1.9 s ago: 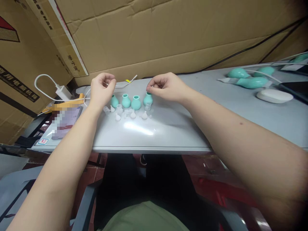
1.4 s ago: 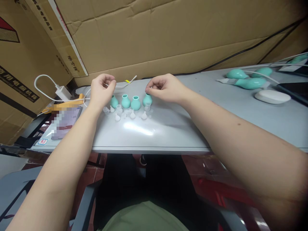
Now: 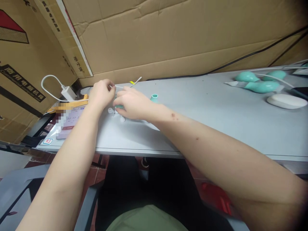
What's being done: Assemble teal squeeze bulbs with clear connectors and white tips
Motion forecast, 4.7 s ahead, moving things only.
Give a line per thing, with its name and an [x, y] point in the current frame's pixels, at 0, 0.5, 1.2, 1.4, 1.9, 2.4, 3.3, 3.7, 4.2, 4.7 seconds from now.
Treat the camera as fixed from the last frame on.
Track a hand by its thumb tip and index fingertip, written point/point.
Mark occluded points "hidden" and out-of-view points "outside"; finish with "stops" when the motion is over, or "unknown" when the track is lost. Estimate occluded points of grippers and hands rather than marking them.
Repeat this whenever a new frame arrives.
white cone tip: [137, 117] [137, 117] [137, 117] [137, 117] [137, 117] [137, 117] [137, 117] [139, 116] [143, 97] [143, 96]
left hand: [112, 89]/[114, 88] [113, 92]/[115, 89] [114, 91]/[116, 90] [114, 92]/[116, 89] [115, 92]/[116, 89] [115, 89]/[117, 88] [118, 89]/[119, 88] [119, 89]/[120, 88] [129, 88]/[132, 84] [142, 98]/[146, 94]
right hand: [119, 105]/[116, 110] [118, 106]/[117, 114] [119, 103]/[119, 114] [120, 101]/[122, 112] [122, 101]/[121, 109] [134, 104]/[136, 109] [139, 116]/[138, 120] [140, 112]/[141, 117] [140, 95]/[146, 92] [137, 93]/[142, 91]

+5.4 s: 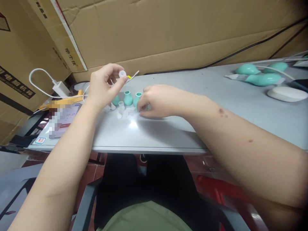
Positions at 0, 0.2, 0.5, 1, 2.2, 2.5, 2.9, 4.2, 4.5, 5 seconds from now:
white cone tip: [123, 74] [128, 79] [129, 81] [134, 86] [134, 87] [134, 88] [136, 90] [134, 85] [134, 88] [136, 89]
left hand: [127, 72]/[123, 75] [130, 78]/[129, 79] [133, 79]/[131, 81] [136, 92]/[136, 86] [133, 92]/[135, 89] [132, 93]/[135, 89] [136, 91]/[136, 93] [133, 87]/[134, 89] [134, 89]/[132, 91] [137, 91]/[133, 92]
right hand: [145, 111]/[149, 115] [147, 110]/[152, 117] [145, 109]/[149, 116] [134, 85]/[138, 81] [132, 87]/[136, 87] [131, 91]/[138, 87] [130, 93]/[140, 85] [130, 85]/[136, 85] [128, 89]/[138, 87] [130, 93]/[139, 85]

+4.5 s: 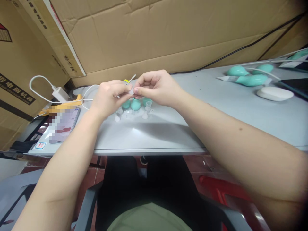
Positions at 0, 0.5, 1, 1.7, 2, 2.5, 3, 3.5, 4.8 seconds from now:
white cone tip: [131, 92] [134, 93] [135, 95] [136, 84] [139, 82] [135, 115] [138, 118] stops
clear plastic connector: [119, 112] [119, 112] [119, 112] [119, 112] [119, 112] [119, 112] [119, 112] [120, 110] [124, 83]
left hand: [132, 93]/[129, 95] [134, 95]/[131, 95] [134, 96]/[131, 97] [119, 83]/[113, 64] [111, 82]/[109, 77] [120, 95]/[120, 92] [116, 110]/[123, 107] [117, 111]/[122, 110] [126, 77]/[124, 78]
right hand: [125, 93]/[135, 91] [127, 97]/[136, 89] [131, 98]/[137, 91] [130, 86]/[135, 76] [131, 88]/[136, 76] [139, 115]/[136, 116] [137, 114]/[136, 117] [156, 111]/[155, 114] [139, 110]/[137, 115]

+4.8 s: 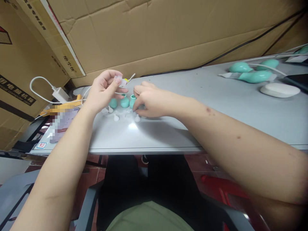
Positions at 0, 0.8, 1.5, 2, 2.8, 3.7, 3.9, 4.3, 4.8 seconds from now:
clear plastic connector: [121, 82] [125, 92] [127, 93] [127, 92] [128, 93] [130, 93] [130, 92] [131, 90] [126, 90]
left hand: [123, 76]/[122, 77] [131, 86]/[130, 82] [138, 91]/[135, 91] [137, 89]/[136, 87] [137, 92]/[137, 87] [136, 89]/[137, 91] [133, 91]/[136, 77] [136, 89]/[138, 88] [136, 93]/[134, 84]
right hand: [138, 109]/[136, 114] [133, 94]/[136, 95] [129, 93]/[133, 93] [129, 92]/[131, 92] [125, 98]/[134, 93] [127, 96]/[130, 86] [131, 96]/[128, 89] [130, 95]/[129, 91] [126, 94]/[129, 92]

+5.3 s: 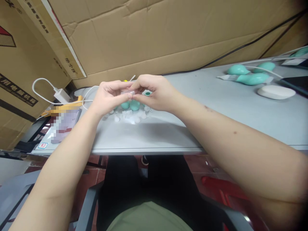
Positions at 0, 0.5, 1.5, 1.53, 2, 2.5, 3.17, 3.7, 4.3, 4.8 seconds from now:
teal squeeze bulb: hidden hidden [106, 80] [103, 77] [113, 88] [123, 95] [122, 96] [124, 97] [134, 88] [132, 96]
clear plastic connector: [128, 92] [128, 91] [137, 83] [137, 83] [137, 82] [135, 87] [135, 92] [135, 94] [144, 85] [140, 94]
left hand: [137, 96]/[136, 87] [136, 95]/[136, 86] [112, 80]/[107, 81] [110, 75]/[104, 76] [121, 84]/[117, 82] [128, 96]/[128, 97] [129, 98]/[128, 97] [131, 98]/[130, 97] [134, 90]/[136, 88] [130, 96]/[133, 96]
right hand: [126, 98]/[132, 97] [127, 98]/[134, 98] [131, 87]/[139, 82] [131, 87]/[140, 82] [131, 85]/[140, 81] [130, 90]/[138, 86] [131, 101]/[138, 90] [132, 103]/[137, 94] [139, 92]/[144, 88] [137, 101]/[141, 98]

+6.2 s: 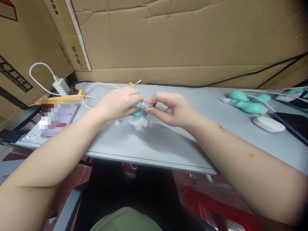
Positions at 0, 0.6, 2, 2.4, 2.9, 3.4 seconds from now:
teal squeeze bulb: [138, 105] [139, 102] [119, 85] [123, 92] [127, 96] [129, 98]
white cone tip: [138, 127] [138, 127] [138, 126] [154, 98] [153, 95] [148, 94]
clear plastic connector: [145, 105] [145, 102] [129, 79] [135, 87] [138, 93] [140, 95]
left hand: [134, 102]/[136, 103] [136, 101]/[136, 102] [134, 82]/[128, 84] [137, 92]/[133, 92] [139, 99]/[137, 96] [138, 100]/[138, 99]
right hand: [146, 109]/[147, 111] [145, 105]/[146, 106] [138, 124]/[143, 129] [155, 99]/[156, 94] [152, 93]/[148, 88] [145, 98]/[143, 93]

